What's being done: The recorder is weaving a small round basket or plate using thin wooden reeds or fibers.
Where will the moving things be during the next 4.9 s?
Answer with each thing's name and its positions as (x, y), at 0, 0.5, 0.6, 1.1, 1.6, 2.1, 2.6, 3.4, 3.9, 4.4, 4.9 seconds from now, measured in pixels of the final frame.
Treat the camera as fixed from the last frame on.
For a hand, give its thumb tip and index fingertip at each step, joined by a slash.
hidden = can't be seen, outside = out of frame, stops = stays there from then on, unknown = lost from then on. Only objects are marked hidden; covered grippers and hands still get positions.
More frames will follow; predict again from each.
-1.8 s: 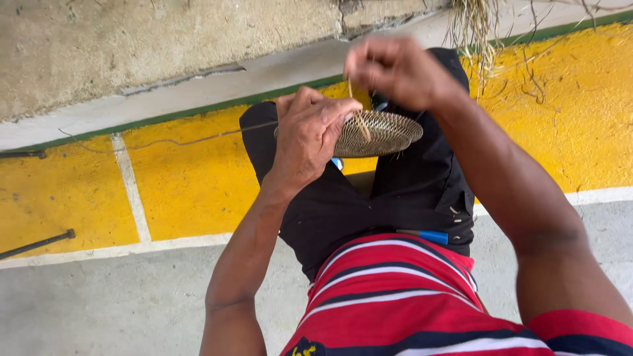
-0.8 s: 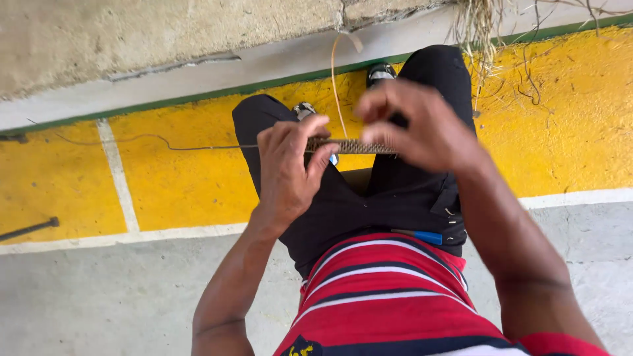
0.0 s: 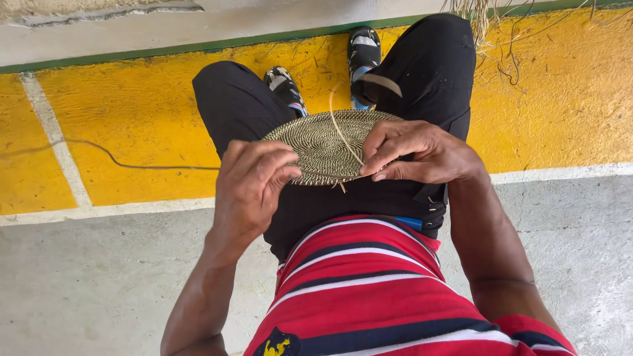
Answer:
small round woven basket: (338, 147) (329, 117) (324, 112) (323, 107) (321, 103) (318, 101) (318, 102) (331, 100) (327, 94) (325, 89) (323, 91)
thin pale weaving strand: (334, 119) (342, 40) (351, 34) (365, 7) (391, 50) (395, 56) (397, 58) (351, 51) (376, 35) (338, 17) (360, 31)
left hand: (301, 172)/(297, 152) (340, 117)/(338, 103) (342, 106)/(341, 93) (337, 89)/(343, 78) (331, 86)/(360, 59) (331, 86)/(361, 61) (329, 86)/(361, 62) (323, 95)/(360, 77) (325, 81)/(354, 61) (326, 55)/(336, 39) (320, 69)/(343, 46)
right hand: (381, 180)/(369, 172) (377, 119)/(378, 84) (379, 105)/(378, 66) (362, 48)/(368, 65) (377, 111)/(391, 99) (375, 94)/(388, 87) (373, 89)/(386, 84) (364, 19)/(361, 23) (350, 35)/(336, 27) outside outside

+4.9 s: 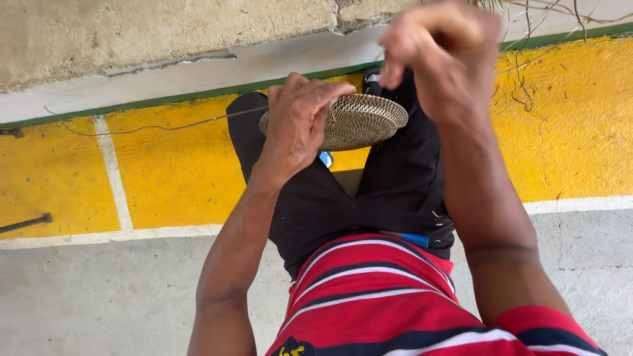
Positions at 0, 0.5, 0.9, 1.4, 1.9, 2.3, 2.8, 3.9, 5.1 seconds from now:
small round woven basket: (334, 122) (334, 123) (333, 125) (333, 125) (342, 127) (340, 125) (338, 118) (331, 126) (330, 134)
thin pale weaving strand: (363, 74) (383, 84) (382, 87) (377, 106) (369, 141) (349, 83) (328, 65) (375, 86) (356, 126)
left hand: (332, 104)/(350, 86) (330, 111)/(353, 91) (330, 111)/(352, 90) (338, 111)/(356, 95) (334, 129)/(361, 112) (333, 121)/(359, 105) (336, 108)/(352, 93) (331, 111)/(345, 91) (342, 124)/(341, 104)
right hand: (388, 27)/(382, 40) (363, 115)/(369, 110) (360, 115)/(365, 110) (367, 108)/(367, 97) (355, 118)/(350, 119) (352, 76)/(346, 81) outside/(319, 5) (358, 111)/(366, 104) (368, 52)/(363, 44)

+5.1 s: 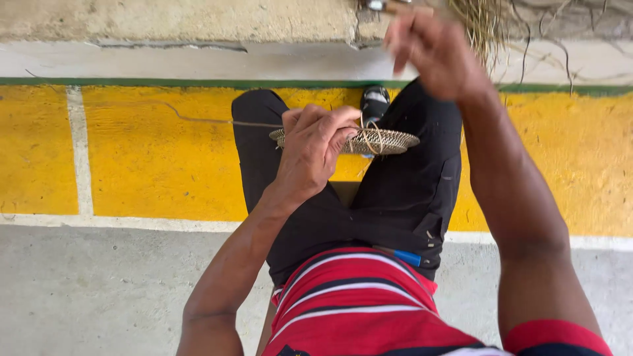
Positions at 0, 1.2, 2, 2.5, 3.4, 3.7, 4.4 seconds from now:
small round woven basket: (344, 140) (343, 130) (343, 133) (350, 135) (359, 125) (357, 121) (354, 126)
thin pale weaving strand: (371, 136) (353, 74) (392, 102) (372, 129) (354, 41) (383, 70) (389, 80)
left hand: (357, 132)/(360, 112) (353, 107)/(355, 103) (350, 110)/(365, 97) (351, 121)/(371, 109) (363, 98)/(362, 92) (343, 92)/(366, 77) (346, 100)/(371, 80)
right hand: (388, 67)/(383, 59) (349, 7)/(364, 28) (372, 125)/(381, 117) (384, 111)/(380, 100) (372, 42)/(392, 54) (414, 67)/(406, 69) (377, 105)/(383, 96)

